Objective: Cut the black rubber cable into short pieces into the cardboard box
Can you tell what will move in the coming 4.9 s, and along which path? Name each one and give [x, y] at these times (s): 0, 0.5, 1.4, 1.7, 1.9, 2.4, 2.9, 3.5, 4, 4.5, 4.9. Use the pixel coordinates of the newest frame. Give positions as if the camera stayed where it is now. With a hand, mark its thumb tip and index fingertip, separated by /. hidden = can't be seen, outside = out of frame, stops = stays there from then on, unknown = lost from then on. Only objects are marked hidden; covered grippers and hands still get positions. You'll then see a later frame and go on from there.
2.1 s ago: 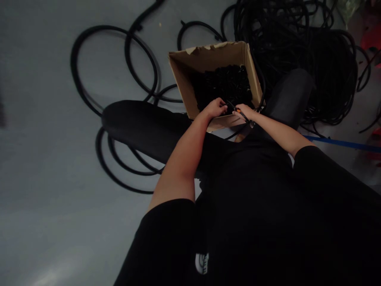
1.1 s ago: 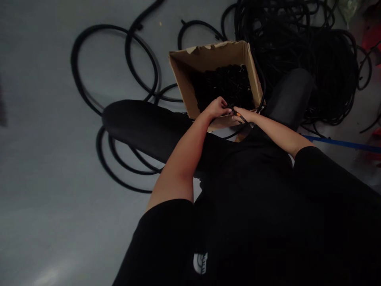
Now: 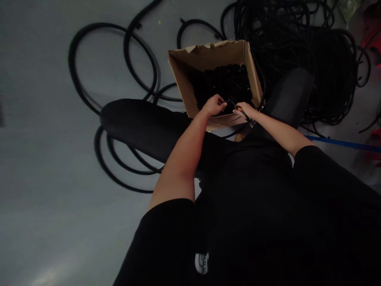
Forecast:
left hand: [228, 107]/[224, 103] [225, 107]/[222, 100] [230, 107]/[225, 100] [228, 106]/[225, 102] [227, 107]/[224, 103] [228, 106]/[226, 104] [225, 102]/[224, 104] [225, 107]/[225, 102] [221, 102]/[220, 98] [226, 107]/[224, 100] [225, 104]/[223, 99]
right hand: [234, 111]/[238, 111] [233, 115]/[234, 112] [231, 111]/[234, 111] [232, 110]/[236, 111] [232, 111]/[237, 112] [231, 113]/[234, 111] [232, 111]/[236, 110] [234, 115]/[236, 112] [231, 116]/[233, 109] [226, 116]/[231, 111] [222, 114]/[232, 110]

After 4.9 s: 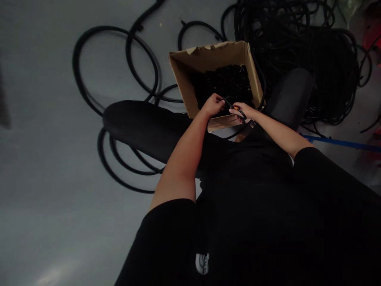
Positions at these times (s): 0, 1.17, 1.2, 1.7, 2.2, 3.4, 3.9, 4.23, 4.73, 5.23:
left hand: [226, 104]/[223, 100] [222, 105]/[219, 100] [222, 105]/[220, 101] [224, 104]/[223, 103] [223, 101]/[223, 102] [225, 104]/[221, 99] [226, 105]/[223, 102] [231, 107]/[226, 106] [223, 103]/[222, 103] [228, 108]/[228, 108]
right hand: [223, 114]/[232, 111] [227, 111]/[231, 105] [228, 111]/[231, 106] [226, 110]/[228, 104] unknown

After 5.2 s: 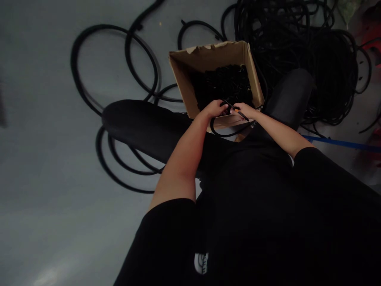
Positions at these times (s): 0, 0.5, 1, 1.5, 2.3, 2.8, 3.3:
black and orange scissors: [236, 109] [237, 108] [237, 107] [237, 106] [239, 105] [239, 94] [233, 103]
long black rubber cable: [224, 102] [227, 104] [226, 102] [223, 101] [222, 101] [226, 101] [230, 120]
left hand: [228, 108]/[227, 108] [227, 108]/[226, 107] [226, 103]/[225, 106] [222, 98]/[223, 104] [224, 98]/[221, 97] [232, 101]/[232, 99] [240, 112]/[236, 103]
right hand: [229, 114]/[233, 112] [228, 113]/[234, 110] [230, 112]/[235, 109] [233, 111]/[236, 109] [226, 109]/[234, 106] [223, 93]/[227, 91] [221, 106]/[221, 96]

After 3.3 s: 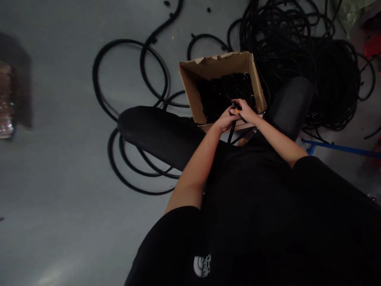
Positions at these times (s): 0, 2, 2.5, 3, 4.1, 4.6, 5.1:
black and orange scissors: [236, 109] hidden [155, 84] [195, 101] [218, 111] [220, 115] [222, 120]
long black rubber cable: [233, 125] [230, 127] [260, 90] [242, 69] [240, 103] [236, 105] [234, 109]
right hand: [225, 112]/[225, 102] [215, 121]/[223, 120] [251, 66]/[253, 74] [238, 76]/[239, 82] [242, 105]/[239, 106] [233, 106]/[233, 108] [232, 108]/[232, 112]

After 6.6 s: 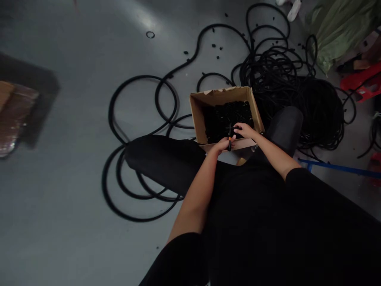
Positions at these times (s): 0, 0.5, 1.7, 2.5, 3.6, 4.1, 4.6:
black and orange scissors: [230, 138] [228, 138] [230, 135] [230, 136] [227, 131] [219, 125] [229, 136]
long black rubber cable: [236, 129] [236, 127] [236, 127] [236, 128] [237, 120] [241, 126] [244, 124]
left hand: [240, 136]/[234, 143] [237, 133]/[232, 142] [237, 133]/[232, 140] [239, 135]/[232, 140] [233, 130]/[225, 132] [228, 120]/[226, 127] [235, 136]/[229, 135]
right hand: [234, 131]/[233, 130] [235, 129]/[234, 129] [233, 130]/[235, 129] [232, 128]/[235, 130] [227, 118]/[233, 122] [230, 115]/[236, 124] [234, 117]/[241, 123]

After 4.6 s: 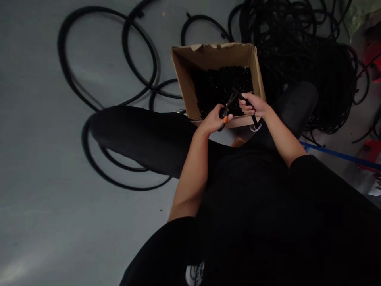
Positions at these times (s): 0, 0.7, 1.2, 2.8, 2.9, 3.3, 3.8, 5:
black and orange scissors: [226, 114] [225, 114] [226, 115] [231, 108] [230, 107] [234, 105] [241, 97] [251, 90]
long black rubber cable: [246, 101] [244, 104] [243, 105] hidden [239, 126] [229, 107] [242, 122] [153, 97]
left hand: [234, 115]/[227, 112] [232, 116]/[227, 113] [236, 115]/[223, 119] [239, 105]/[234, 112] [238, 109]/[230, 115] [236, 109]/[230, 109] [249, 123]/[246, 121] [145, 83]/[158, 90]
right hand: [233, 90]/[242, 98] [229, 97]/[240, 102] [231, 102]/[241, 104] unknown

